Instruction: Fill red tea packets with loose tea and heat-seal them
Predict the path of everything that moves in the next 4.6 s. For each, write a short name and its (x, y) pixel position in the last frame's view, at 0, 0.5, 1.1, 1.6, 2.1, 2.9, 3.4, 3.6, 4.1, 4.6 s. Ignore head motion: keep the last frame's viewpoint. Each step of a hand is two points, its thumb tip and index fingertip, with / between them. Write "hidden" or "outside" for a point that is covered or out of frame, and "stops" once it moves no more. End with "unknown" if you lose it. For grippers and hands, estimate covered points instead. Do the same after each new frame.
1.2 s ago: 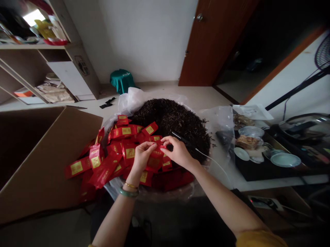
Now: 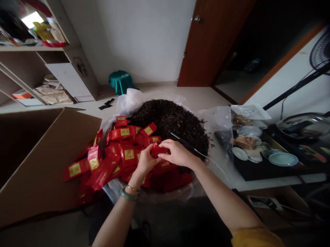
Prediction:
red tea packet with yellow label: (158, 152) (157, 153) (157, 157) (158, 156) (158, 160) (160, 156) stops
left hand: (163, 157)/(158, 146) (163, 157)/(157, 152) (159, 149)/(157, 146) (158, 147)/(156, 147) (161, 150)/(157, 148) (164, 163)/(161, 147) (166, 160)/(159, 152) (165, 158)/(158, 151) (165, 160)/(158, 153) (165, 160)/(159, 151)
right hand: (159, 155)/(156, 149) (159, 156)/(159, 154) (159, 146)/(160, 146) (162, 145)/(162, 148) (160, 146)/(162, 148) (166, 157)/(161, 156) (170, 147)/(168, 146) (174, 144)/(172, 142) (159, 162)/(160, 155) (159, 160)/(160, 156)

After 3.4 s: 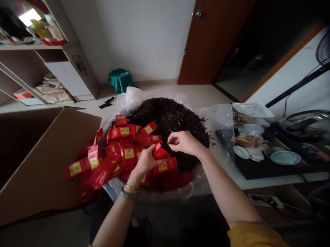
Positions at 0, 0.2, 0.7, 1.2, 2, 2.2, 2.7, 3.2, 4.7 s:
red tea packet with yellow label: (159, 152) (158, 152) (158, 154) (159, 153) (160, 159) (160, 160) (160, 159) stops
black handheld heat sealer with white cord: (183, 140) (183, 140) (183, 140) (183, 140) (183, 140) (183, 140) (183, 140) (181, 140) (167, 146)
left hand: (166, 159)/(159, 151) (165, 157)/(158, 150) (165, 159)/(158, 152) (165, 159)/(160, 149) (159, 146)/(156, 154) (159, 146)/(156, 155) (168, 154)/(165, 152) stops
right hand: (170, 146)/(168, 145) (174, 142)/(172, 141) (159, 161)/(160, 154) (159, 159)/(159, 155) (159, 147)/(162, 148) (158, 148)/(159, 148) (162, 144)/(161, 145) (176, 143)/(177, 136) (169, 150)/(164, 145)

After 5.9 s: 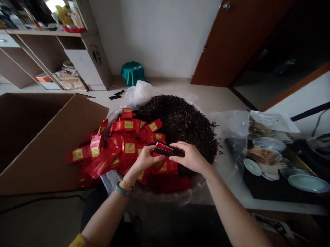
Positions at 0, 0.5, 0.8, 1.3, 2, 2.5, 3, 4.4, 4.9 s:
red tea packet with yellow label: (159, 156) (160, 161) (157, 159) (160, 164) (157, 154) (139, 147) stops
red tea packet with yellow label: hidden hidden hidden hidden hidden (167, 157) (164, 151) stops
black handheld heat sealer with white cord: (170, 150) (170, 149) (177, 141) (185, 146) stops
left hand: (167, 157)/(166, 152) (167, 156)/(166, 151) (163, 150)/(162, 148) (163, 148)/(162, 152) (157, 141)/(157, 142) (165, 154)/(163, 136) (162, 150)/(161, 151) (166, 157)/(166, 146) (163, 155)/(164, 146)
right hand: (170, 156)/(167, 147) (170, 154)/(167, 148) (175, 146)/(175, 138) (167, 148)/(167, 145) (172, 161)/(170, 158) (174, 159)/(170, 160) (174, 145)/(171, 137) (164, 154)/(164, 156) (166, 148)/(164, 158)

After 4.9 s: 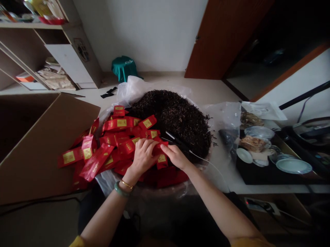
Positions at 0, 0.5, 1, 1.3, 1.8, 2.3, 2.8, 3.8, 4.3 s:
red tea packet with yellow label: (159, 148) (160, 146) (159, 150) (159, 149) (158, 147) (157, 147) (159, 148) (155, 138) (158, 138)
left hand: (158, 151)/(158, 142) (157, 152)/(161, 140) (157, 152)/(160, 140) (159, 154)/(160, 141) (159, 151)/(156, 141) (159, 150)/(156, 141) (162, 153)/(157, 141) (158, 143)/(151, 133) (161, 144)/(155, 133)
right hand: (160, 145)/(158, 154) (161, 143)/(154, 145) (161, 145)/(152, 145) (162, 146)/(152, 146) (172, 142)/(175, 154) (174, 163)/(164, 150) (172, 169)/(164, 152) (170, 148)/(164, 135) unknown

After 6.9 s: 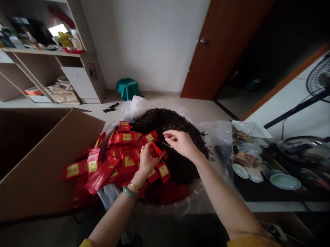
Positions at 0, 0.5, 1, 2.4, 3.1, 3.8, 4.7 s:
red tea packet with yellow label: (155, 150) (156, 151) (157, 152) (155, 160) (156, 160) (162, 157) (161, 158)
left hand: (161, 153)/(153, 143) (160, 154)/(155, 143) (162, 156)/(159, 145) (158, 147)/(158, 149) (159, 148)/(157, 151) (167, 164)/(162, 157) (165, 166)/(159, 159)
right hand: (164, 141)/(159, 136) (161, 146)/(157, 147) (163, 150)/(159, 150) (157, 152)/(158, 153) (160, 148)/(160, 149) (167, 147)/(163, 149) (163, 152)/(164, 159)

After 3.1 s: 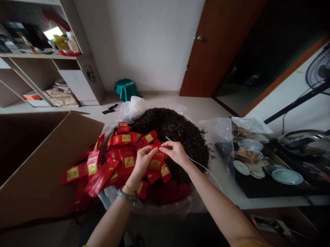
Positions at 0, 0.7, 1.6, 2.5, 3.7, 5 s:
red tea packet with yellow label: (156, 161) (162, 157) (160, 158) (157, 154) (154, 155) (153, 156)
black handheld heat sealer with white cord: (170, 140) (170, 140) (170, 140) (170, 140) (160, 145) (161, 145)
left hand: (159, 148)/(156, 151) (167, 164)/(162, 157) (166, 166)/(159, 159) (164, 157)/(160, 152) (162, 155)/(159, 150) (162, 152)/(159, 150)
right hand: (159, 148)/(159, 148) (166, 147)/(163, 149) (163, 152)/(163, 158) (161, 143)/(161, 145) (164, 149)/(160, 145) (165, 150)/(161, 144)

